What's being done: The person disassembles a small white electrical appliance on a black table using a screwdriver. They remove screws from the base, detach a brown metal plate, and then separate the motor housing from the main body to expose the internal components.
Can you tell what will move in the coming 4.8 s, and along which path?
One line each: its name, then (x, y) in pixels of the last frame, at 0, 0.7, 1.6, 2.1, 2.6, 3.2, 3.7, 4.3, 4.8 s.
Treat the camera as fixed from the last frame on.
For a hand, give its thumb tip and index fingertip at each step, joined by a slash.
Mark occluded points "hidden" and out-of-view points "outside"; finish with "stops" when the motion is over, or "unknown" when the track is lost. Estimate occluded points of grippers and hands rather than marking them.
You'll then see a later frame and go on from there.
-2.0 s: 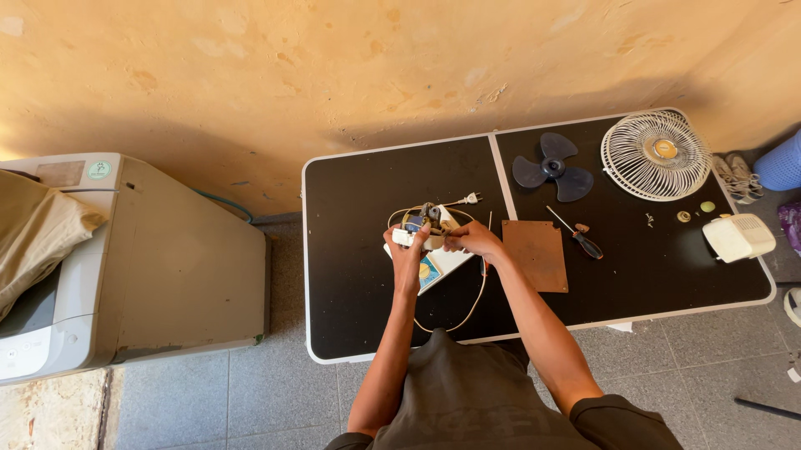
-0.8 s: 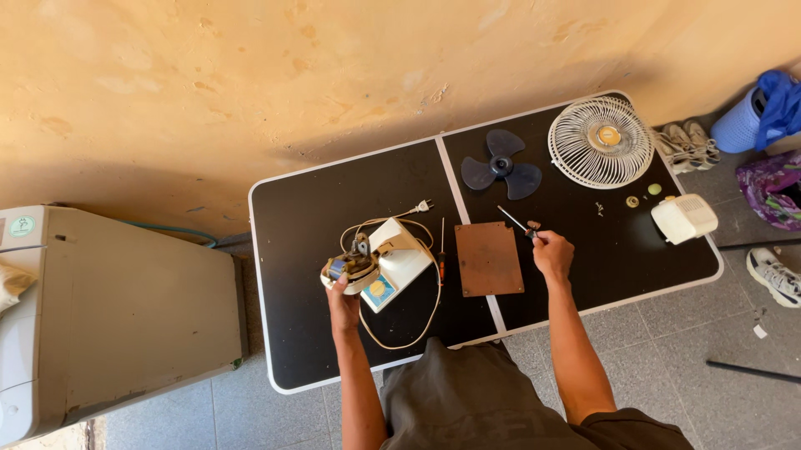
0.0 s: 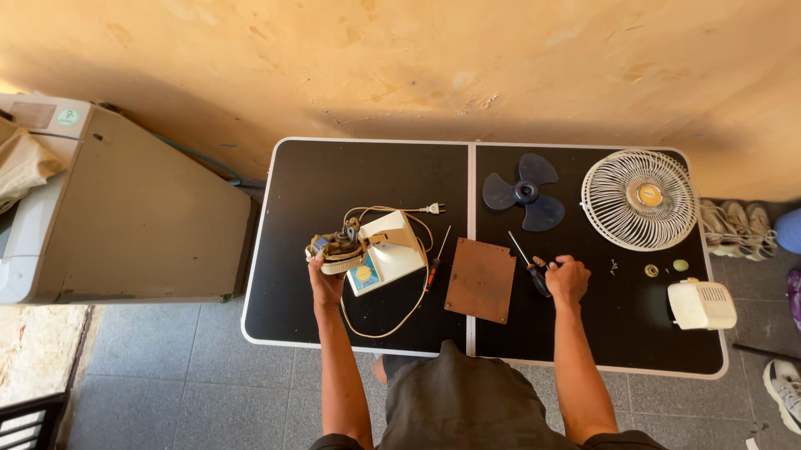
fan motor assembly with white housing: (335, 251) (334, 250) (310, 239) (302, 240) (304, 240) (306, 239) (308, 239) (280, 235) (277, 237)
white fan base with blue panel and cord: (387, 254) (383, 252) (422, 254) (423, 266) (436, 259) (441, 263) (444, 264) (424, 270) (403, 261)
left hand: (319, 255)/(330, 239) (314, 255)/(329, 238) (278, 235)/(309, 226) (267, 234)/(304, 226) (269, 234)/(305, 227) (270, 231)/(308, 228) (271, 232)/(309, 228) (239, 230)/(277, 218) (235, 233)/(281, 217)
right hand: (552, 264)/(559, 259) (367, 257)/(375, 219) (361, 249)/(356, 228) (361, 252)/(357, 228) (368, 252)/(355, 232) (369, 258)/(356, 238) (373, 257)/(359, 233) (373, 248)/(371, 231) (363, 242)/(366, 228)

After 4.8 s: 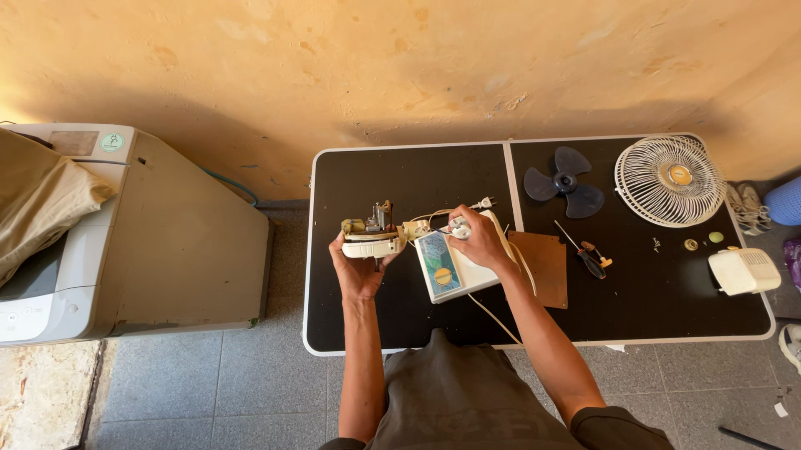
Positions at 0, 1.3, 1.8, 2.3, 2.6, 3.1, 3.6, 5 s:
fan motor assembly with white housing: (372, 238) (390, 251) (392, 256) (391, 254) (391, 251) stops
white fan base with blue panel and cord: (459, 260) (466, 279) (459, 266) (444, 237) (444, 238) (445, 233) (445, 230) (453, 233)
left hand: (338, 235)/(368, 219) (366, 244)/(396, 240) (372, 250)/(401, 243) (372, 249)/(402, 241) (370, 246)/(406, 243) (365, 248)/(409, 251) (405, 271)/(415, 278) (488, 311)/(483, 307)
right hand: (450, 238)/(453, 224) (450, 240)/(452, 217) (437, 234)/(435, 220) (443, 227)/(440, 212) (447, 230)/(455, 190) (470, 266)/(483, 239) (465, 272)/(471, 251) (554, 320)/(546, 302)

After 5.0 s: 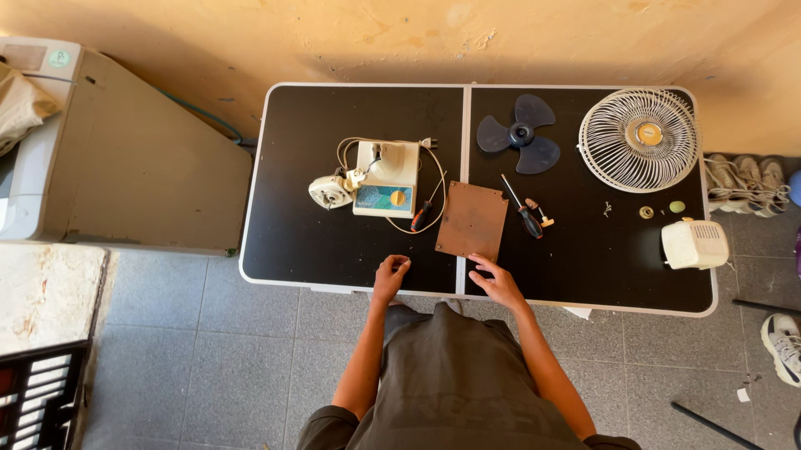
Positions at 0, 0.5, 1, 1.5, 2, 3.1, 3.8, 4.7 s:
fan motor assembly with white housing: (330, 190) (330, 190) (330, 190) (330, 190) (330, 190) (330, 190) (335, 198) (301, 167)
left hand: (409, 260)/(407, 256) (417, 269)/(417, 266) (417, 269)/(418, 266) (417, 271)/(417, 266) (417, 271)/(418, 266) (383, 248)/(385, 248) (306, 175)/(339, 183) (305, 167)/(287, 164)
right hand: (470, 274)/(471, 256) (477, 277)/(477, 259) (479, 277)/(478, 258) (480, 275)/(478, 257) (481, 276)/(479, 257) (470, 265)/(473, 247) (401, 226)/(405, 212) (371, 171)/(379, 145)

